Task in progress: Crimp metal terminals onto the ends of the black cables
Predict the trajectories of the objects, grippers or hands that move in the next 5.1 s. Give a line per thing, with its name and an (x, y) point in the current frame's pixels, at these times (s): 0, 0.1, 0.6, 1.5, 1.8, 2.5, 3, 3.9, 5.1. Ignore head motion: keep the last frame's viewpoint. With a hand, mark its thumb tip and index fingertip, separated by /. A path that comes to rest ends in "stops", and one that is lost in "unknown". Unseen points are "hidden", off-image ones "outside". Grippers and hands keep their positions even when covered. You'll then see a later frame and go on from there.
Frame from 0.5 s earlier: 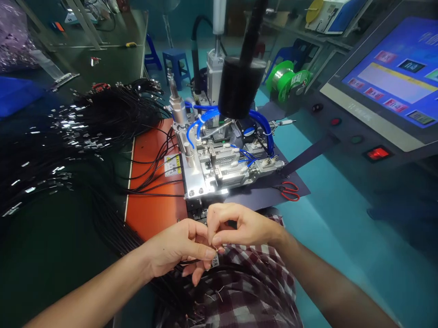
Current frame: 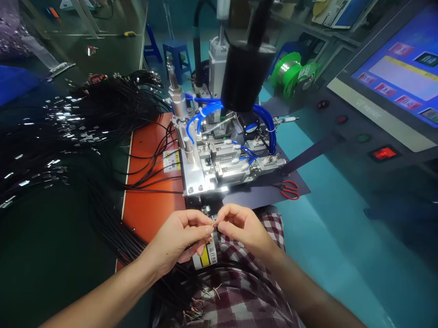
black cable with stripped end: (215, 225) (214, 224) (214, 218) (212, 220) (211, 220) (213, 227) (213, 230) (214, 247) (210, 229)
left hand: (215, 226)/(214, 228) (215, 225)/(214, 227) (213, 220)/(214, 223) (213, 221)/(213, 219) (211, 222)/(213, 223) (214, 227)/(211, 236) (212, 232)/(210, 240) (216, 247)/(207, 247) (213, 228)/(206, 234)
right hand: (217, 223)/(220, 225) (216, 223)/(218, 226) (219, 216)/(225, 217) (216, 222)/(216, 229) (214, 222)/(215, 229) (216, 226)/(218, 232) (217, 225)/(219, 234) (213, 236)/(212, 244) (213, 226)/(216, 233)

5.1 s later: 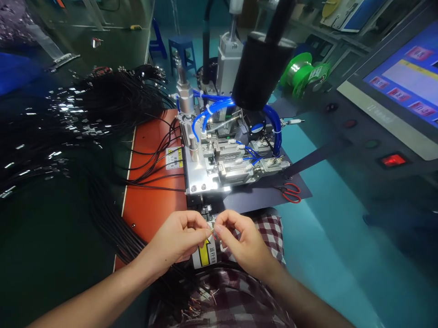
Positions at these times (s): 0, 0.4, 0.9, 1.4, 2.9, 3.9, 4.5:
black cable with stripped end: (211, 229) (210, 227) (212, 224) (213, 227) (206, 209) stops
left hand: (214, 228)/(208, 234) (214, 227)/(207, 233) (213, 226)/(207, 232) (216, 227)/(208, 232) (194, 214)/(205, 210) (192, 216)/(207, 207) (195, 216)/(207, 206)
right hand: (215, 226)/(218, 233) (212, 227)/(215, 230) (216, 225)/(215, 228) (216, 223)/(219, 230) (213, 204)/(216, 212) stops

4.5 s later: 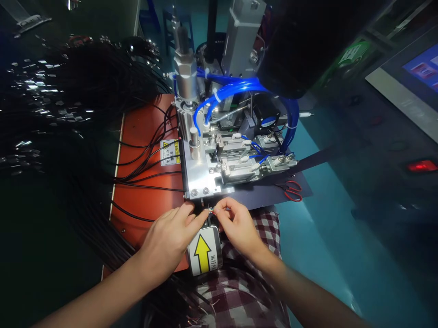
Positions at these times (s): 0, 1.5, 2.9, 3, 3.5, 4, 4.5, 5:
black cable with stripped end: (209, 211) (208, 212) (207, 211) (206, 211) (200, 214) (200, 214) (200, 214) (207, 210)
left hand: (194, 221)/(208, 210) (192, 221)/(205, 213) (195, 223)/(205, 213) (192, 221)/(201, 214) (181, 222)/(191, 221) (180, 223)/(190, 222) (180, 226)/(193, 221) (190, 228)/(208, 213)

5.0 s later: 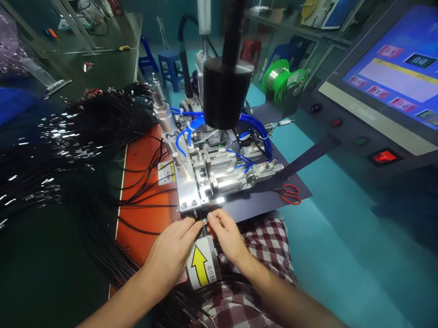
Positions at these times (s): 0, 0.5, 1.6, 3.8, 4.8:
black cable with stripped end: (203, 222) (191, 226) (171, 210) hidden hidden
black cable with metal terminal: hidden hidden hidden (57, 269) (111, 261)
left hand: (187, 241)/(203, 225) (166, 248)/(181, 229) (160, 242)/(168, 219) (34, 311)/(68, 295) (99, 187)/(110, 194)
right hand: (209, 214)/(210, 224) (207, 216)/(209, 225) (232, 213)/(228, 221) (23, 287)/(60, 294) (102, 266)/(109, 278)

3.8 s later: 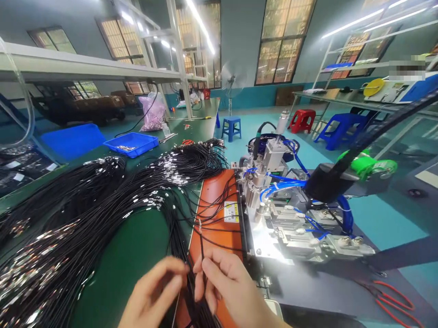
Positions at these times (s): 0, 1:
black cable with metal terminal: (203, 253) (209, 268)
left hand: (183, 277)/(189, 279) (207, 206)/(207, 213)
right hand: (200, 255)/(195, 273) (207, 268)/(205, 283)

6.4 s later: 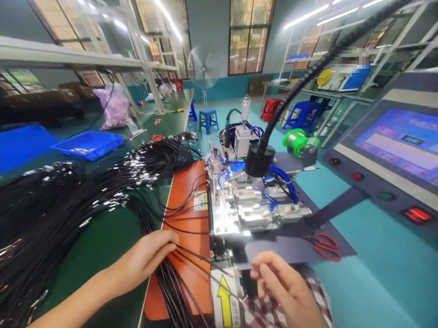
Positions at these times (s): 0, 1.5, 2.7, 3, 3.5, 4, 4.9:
black cable with stripped end: (188, 258) (236, 251) (230, 259) (234, 260) (235, 260) (235, 259) (234, 252)
left hand: (175, 247)/(181, 254) (233, 255)/(237, 262) (230, 251)/(230, 259) (235, 260)/(234, 263) (237, 261)/(236, 261) (236, 262)/(236, 263) (219, 257)/(233, 253)
right hand: (262, 262)/(254, 265) (245, 256)/(246, 264) (231, 262)/(234, 271) (236, 263)/(238, 270) (239, 263)/(239, 264) (237, 258)/(240, 266) (238, 248)/(241, 257)

